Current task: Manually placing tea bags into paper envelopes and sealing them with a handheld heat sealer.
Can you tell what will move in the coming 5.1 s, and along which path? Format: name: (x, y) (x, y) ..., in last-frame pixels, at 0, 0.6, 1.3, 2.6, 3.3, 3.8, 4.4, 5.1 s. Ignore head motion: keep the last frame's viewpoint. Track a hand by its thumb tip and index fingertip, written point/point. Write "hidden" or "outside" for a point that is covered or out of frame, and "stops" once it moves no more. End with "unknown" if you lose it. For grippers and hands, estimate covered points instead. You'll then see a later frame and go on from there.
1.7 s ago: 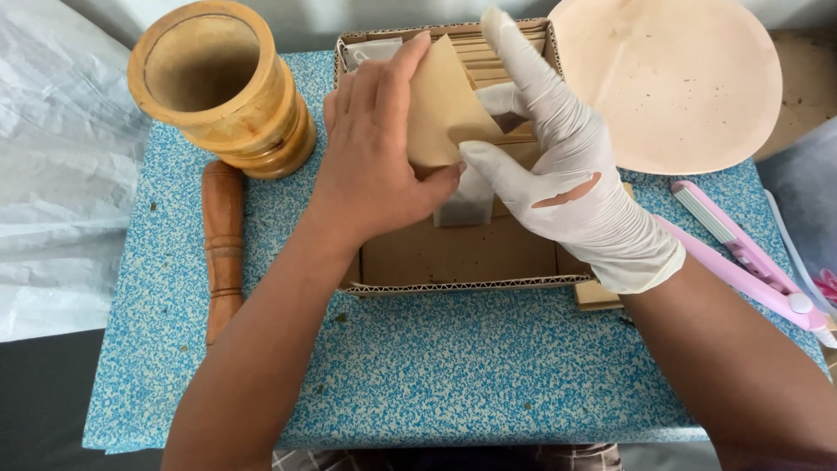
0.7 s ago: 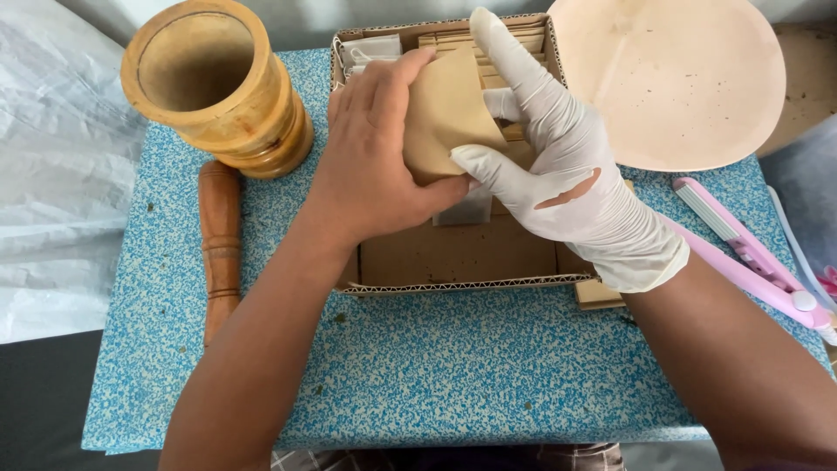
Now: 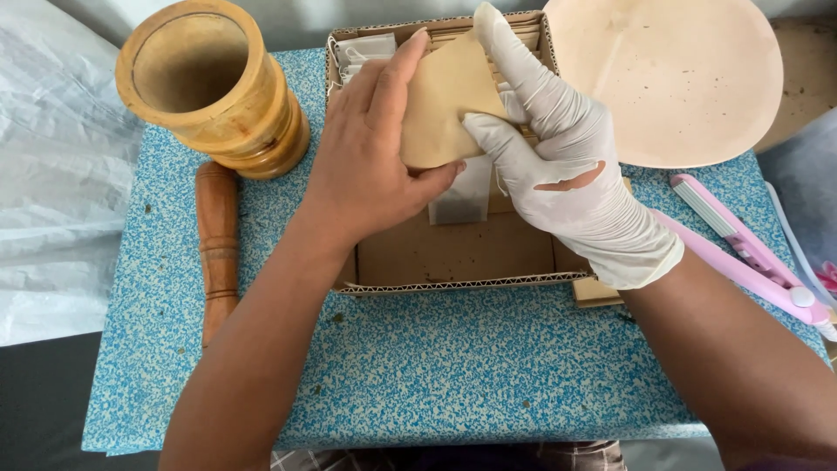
brown paper envelope: (449, 102) (448, 101) (448, 97) (445, 108) (441, 120) (437, 110) (432, 109) (445, 127)
left hand: (463, 166)/(419, 39) (463, 171)/(419, 47) (463, 171)/(419, 58) (459, 175)/(422, 54) (474, 186)/(425, 46) (459, 163)/(406, 38) (459, 164)/(404, 37) (467, 187)/(434, 55)
right hand: (468, 121)/(488, 24) (483, 113)/(505, 12) (494, 107)/(528, 4) (491, 107)/(510, 22) (475, 120)/(482, 10) (468, 150)/(503, 14) (463, 153)/(499, 18) (455, 158)/(491, 16)

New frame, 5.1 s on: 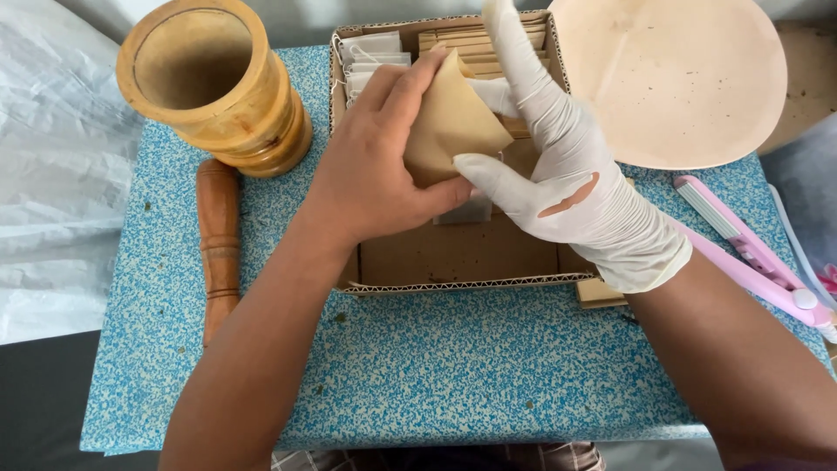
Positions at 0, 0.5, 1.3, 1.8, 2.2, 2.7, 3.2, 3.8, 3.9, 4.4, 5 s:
brown paper envelope: (452, 123) (436, 118) (426, 118) (427, 118) (444, 132) (449, 153) (447, 144) (465, 153) (464, 153) (465, 148) (436, 105)
left hand: (473, 185)/(443, 50) (462, 167)/(426, 44) (468, 168)/(428, 56) (473, 165)/(429, 66) (480, 194)/(446, 72) (479, 215)/(463, 100) (475, 199)/(462, 84) (480, 217)/(471, 88) (478, 215)/(471, 93) (478, 215)/(468, 86) (475, 171)/(423, 50)
right hand: (463, 155)/(503, 10) (467, 153)/(498, 21) (470, 139)/(485, 33) (470, 131)/(494, 25) (506, 98)/(536, 4) (488, 119)/(500, 34) (493, 116)/(505, 31) (509, 118)/(496, 62) (514, 126)/(496, 58) (510, 113)/(501, 48) (516, 106)/(506, 49)

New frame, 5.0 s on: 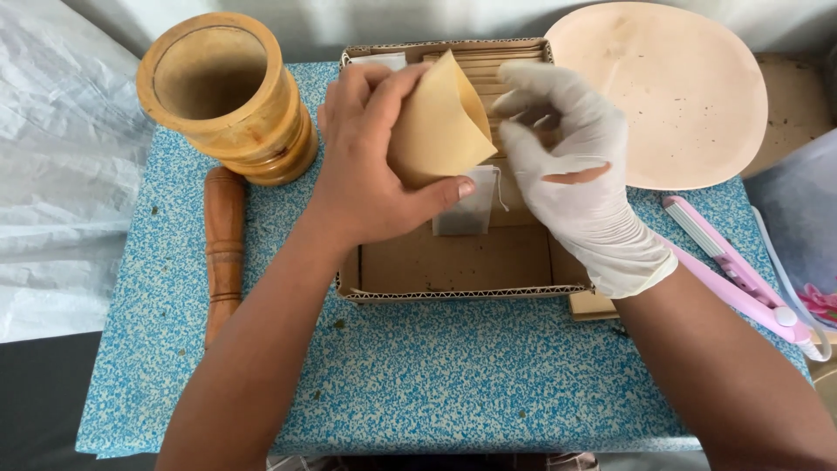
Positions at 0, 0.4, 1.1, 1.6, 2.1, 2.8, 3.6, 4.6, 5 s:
brown paper envelope: (439, 124) (434, 118) (436, 120) (449, 142) stops
white tea bag with string: (467, 209) (467, 209) (456, 212) (498, 97) (505, 84) (516, 92) (515, 100) (505, 99) (498, 96)
left hand: (474, 186)/(429, 74) (472, 183)/(423, 62) (473, 186)/(427, 75) (472, 208)/(438, 97) (463, 201)/(431, 101) (453, 201)/(413, 113) (453, 203)/(418, 113) (459, 209)/(422, 112) (464, 206)/(420, 114)
right hand: (514, 128)/(506, 75) (486, 167)/(471, 156) (496, 174)/(490, 168) (545, 101)/(535, 76) (527, 98)/(558, 63) (555, 88)/outside (552, 102)/(628, 11) (538, 95)/(612, 13) (525, 100)/(600, 20)

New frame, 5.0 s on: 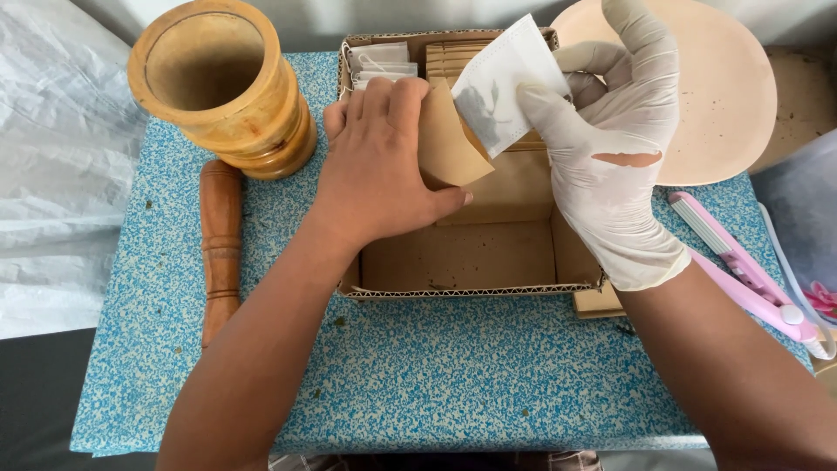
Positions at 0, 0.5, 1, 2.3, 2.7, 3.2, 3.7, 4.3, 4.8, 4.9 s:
white tea bag with string: (506, 86) (512, 86) (480, 104) (496, 93) (469, 98) (466, 96) (460, 90) (462, 99) (469, 99) (465, 105)
left hand: (467, 201)/(423, 106) (468, 210)/(430, 111) (470, 203)/(429, 100) (464, 200)/(424, 106) (468, 197)/(419, 111) (468, 191)/(418, 99) (472, 185)/(420, 90) (473, 186)/(420, 91) (469, 192)/(427, 94) (470, 191)/(428, 89)
right hand: (533, 91)/(613, 7) (542, 86)/(606, 14) (505, 114)/(563, 8) (525, 90)/(549, 28) (493, 116)/(496, 80) (488, 125)/(487, 86) (477, 146)/(486, 66) (479, 151)/(489, 67) (496, 115)/(513, 58) (492, 125)/(506, 59)

